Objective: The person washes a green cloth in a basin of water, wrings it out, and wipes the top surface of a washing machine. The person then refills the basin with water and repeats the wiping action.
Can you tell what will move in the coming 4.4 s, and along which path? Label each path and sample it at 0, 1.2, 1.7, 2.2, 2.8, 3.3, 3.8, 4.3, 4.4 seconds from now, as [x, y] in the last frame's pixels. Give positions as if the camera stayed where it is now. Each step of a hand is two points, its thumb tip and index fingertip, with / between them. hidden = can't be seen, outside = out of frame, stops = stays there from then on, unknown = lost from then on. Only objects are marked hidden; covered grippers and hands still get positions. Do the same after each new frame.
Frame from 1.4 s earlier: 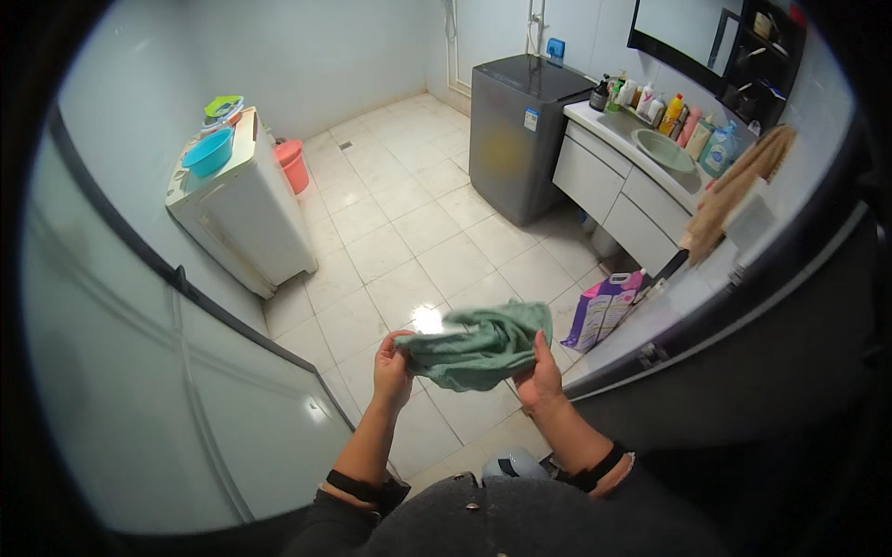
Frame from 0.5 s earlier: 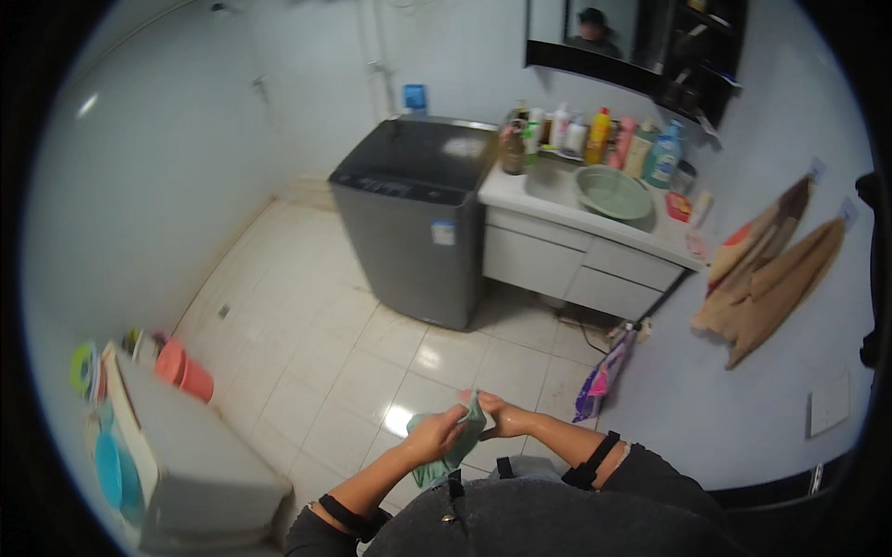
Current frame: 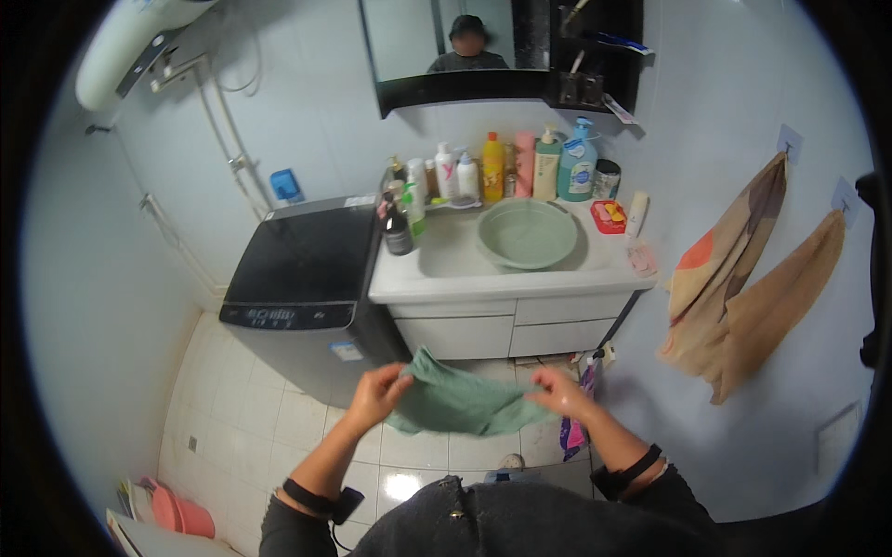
green cloth: [463, 400] [522, 265] [519, 271] [514, 275] [515, 277] [519, 268] [513, 270] [510, 235] [512, 234]
left hand: [410, 379]/[414, 371] [506, 286]/[509, 254] [499, 287]/[504, 266] [491, 294]/[496, 291] [504, 284]/[505, 271] [502, 283]/[503, 269] [503, 273]/[504, 261] [501, 233]/[516, 232] [507, 236]/[520, 238]
right hand: [526, 399]/[527, 388] [529, 290]/[518, 259] [521, 289]/[518, 256] [520, 302]/[516, 275] [520, 295]/[519, 270] [523, 284]/[527, 255] [519, 296]/[515, 273] [503, 233]/[511, 228] [497, 232]/[508, 228]

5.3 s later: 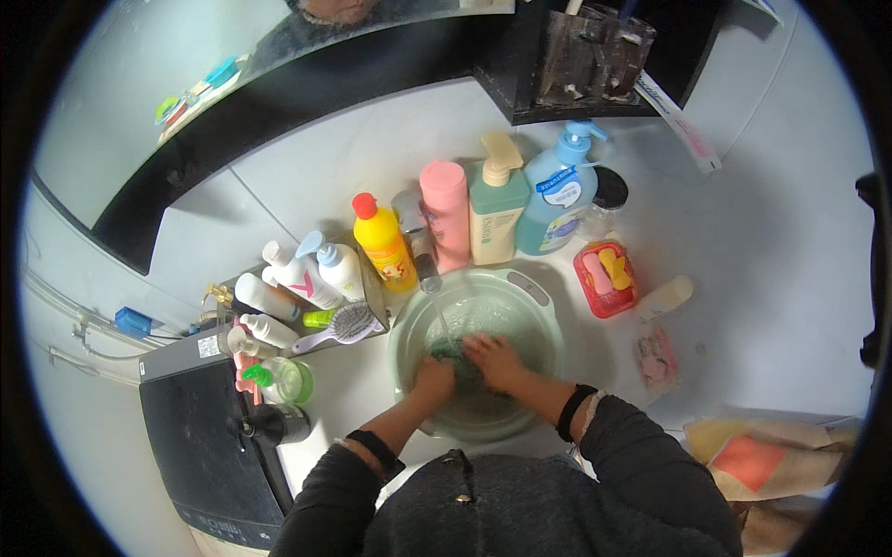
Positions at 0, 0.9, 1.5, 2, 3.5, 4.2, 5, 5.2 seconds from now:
green cloth: [459, 366] [459, 366] [459, 372] [447, 357] [463, 335] [479, 351] [461, 353] [477, 366]
left hand: [450, 379]/[445, 366] [440, 384]/[438, 369] [447, 382]/[445, 368] [458, 358]/[468, 342] [480, 367]/[484, 352] [460, 334]/[472, 319] [433, 360]/[427, 364] [444, 390]/[430, 382]
right hand: [481, 375]/[472, 350] [473, 356]/[473, 341] [482, 379]/[469, 348] [432, 381]/[442, 357] [483, 331]/[457, 343] [465, 368]/[469, 359] [486, 326]/[497, 321] [485, 329]/[492, 321]

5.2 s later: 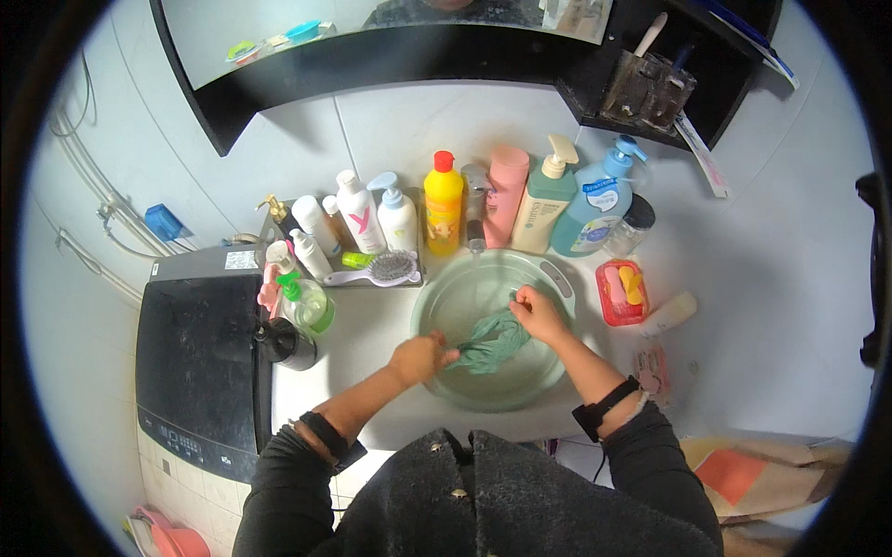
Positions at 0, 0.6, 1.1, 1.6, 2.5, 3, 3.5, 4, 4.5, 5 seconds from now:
green cloth: [491, 343] [464, 342] [489, 322] [499, 287] [481, 305] [473, 313] [469, 371] [521, 383] [470, 364] [433, 354]
pale green plastic basin: [492, 330] [492, 330] [492, 330] [492, 330] [492, 330] [492, 330] [519, 331] [539, 319] [539, 327] [515, 334]
left hand: [455, 356]/[442, 348] [456, 370]/[460, 346] [473, 328]/[471, 311] [487, 313]/[479, 257] [471, 321]/[461, 310] [446, 326]/[451, 303] [473, 398]/[456, 367] [528, 407]/[539, 408] [491, 396]/[488, 379] [461, 387]/[447, 364]
right hand: [506, 310]/[513, 306] [482, 360]/[478, 333] [505, 333]/[500, 288] [508, 294]/[503, 264] [485, 314]/[477, 295] [500, 310]/[507, 289] [577, 307]/[585, 278] [532, 246]/[535, 223] [599, 273]/[598, 255] [597, 335]/[598, 318]

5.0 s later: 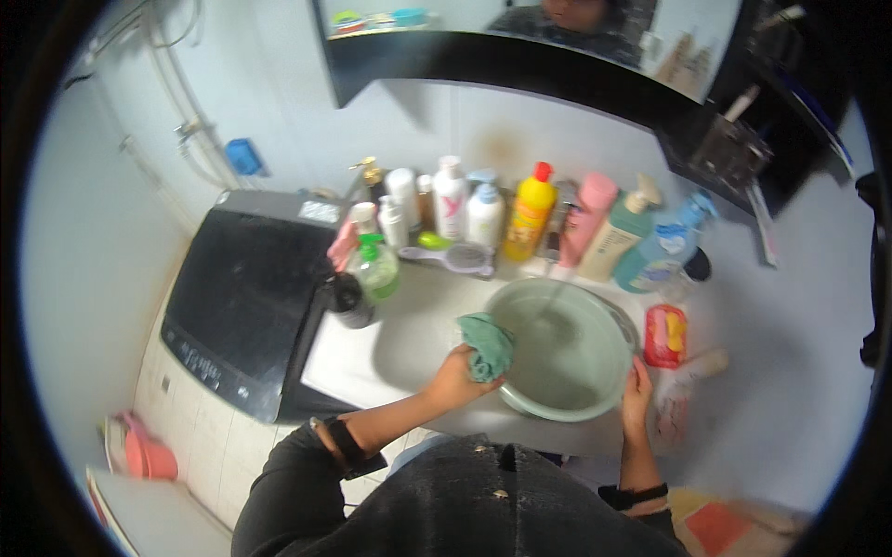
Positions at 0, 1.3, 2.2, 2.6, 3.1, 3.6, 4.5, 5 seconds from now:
green cloth: [485, 345] [274, 434] [228, 281] [251, 311] [307, 241] [258, 353] [145, 275] [216, 291]
left hand: [502, 382]/[494, 358] [278, 457]/[276, 444] [248, 273]/[238, 252] [258, 320]/[264, 291] [320, 238]/[324, 215] [255, 374]/[266, 355] [125, 264]/[139, 256] [220, 300]/[227, 285]
right hand: [632, 370]/[636, 355] [269, 418]/[270, 410] [316, 401]/[318, 389] [315, 431]/[318, 423] [355, 477]/[360, 472] [310, 399]/[322, 385] [310, 366]/[330, 344] [309, 371]/[329, 354]

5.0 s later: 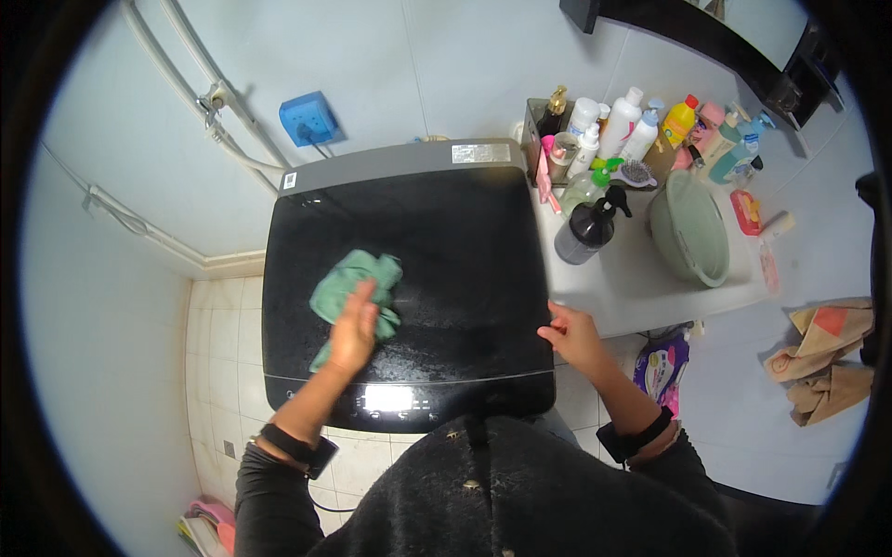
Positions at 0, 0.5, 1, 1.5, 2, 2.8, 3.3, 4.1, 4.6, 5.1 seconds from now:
green cloth: [355, 298] [525, 307] [312, 181] [472, 166] [325, 202] [299, 370] [428, 376] [480, 415] [527, 380] [304, 302]
left hand: [371, 306]/[370, 284] [532, 326]/[551, 304] [316, 177]/[304, 174] [507, 171]/[501, 154] [335, 198]/[332, 183] [322, 390]/[310, 365] [465, 417]/[461, 382] [470, 439]/[496, 420] [543, 408]/[576, 384] [309, 299]/[288, 278]
right hand: [541, 333]/[548, 305] [605, 330]/[607, 317] [628, 376]/[629, 366] [646, 402]/[649, 394] [633, 368]/[637, 359] [569, 322]/[564, 316] [621, 351]/[618, 344] [625, 383]/[624, 377] [625, 441]/[626, 436] [625, 441]/[625, 436]

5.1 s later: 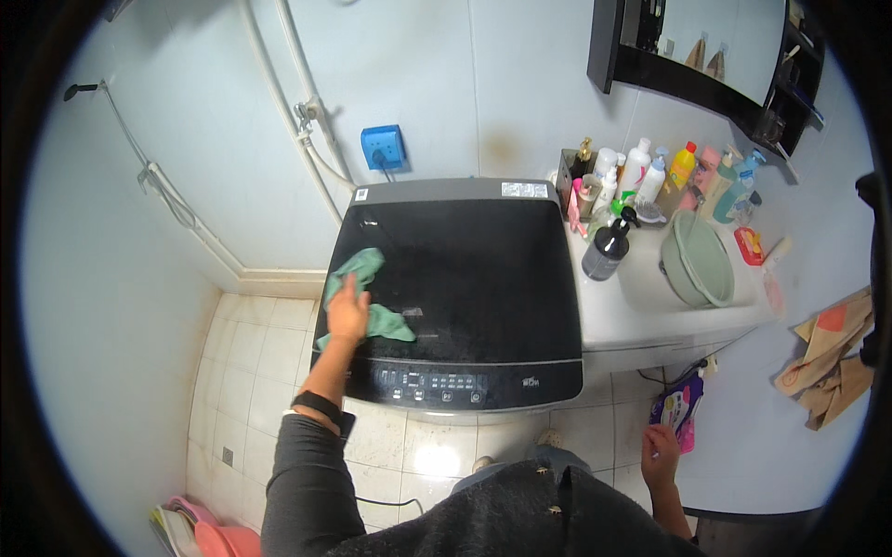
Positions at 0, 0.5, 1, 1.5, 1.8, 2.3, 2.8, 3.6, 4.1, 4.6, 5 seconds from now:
green cloth: [360, 298] [438, 229] [547, 352] [638, 399] [713, 384] [783, 266] [685, 278] [677, 287] [672, 291] [703, 258] [678, 278]
left hand: [365, 295]/[349, 275] [451, 220]/[446, 200] [555, 367]/[577, 346] [647, 381]/[652, 372] [698, 383]/[714, 349] [735, 278]/[737, 261] [695, 270]/[690, 255] [677, 307]/[665, 295] [669, 294]/[662, 287] [688, 247]/[699, 253] [674, 289]/[673, 279]
right hand: [646, 438]/[646, 433] [678, 457]/[677, 453] [641, 439]/[641, 433] [643, 414]/[650, 381] [722, 382]/[720, 367] [785, 254]/[783, 237] [683, 288]/[686, 262] [684, 287]/[678, 260] [685, 288]/[678, 281] [701, 259]/[703, 248] [684, 278]/[682, 271]

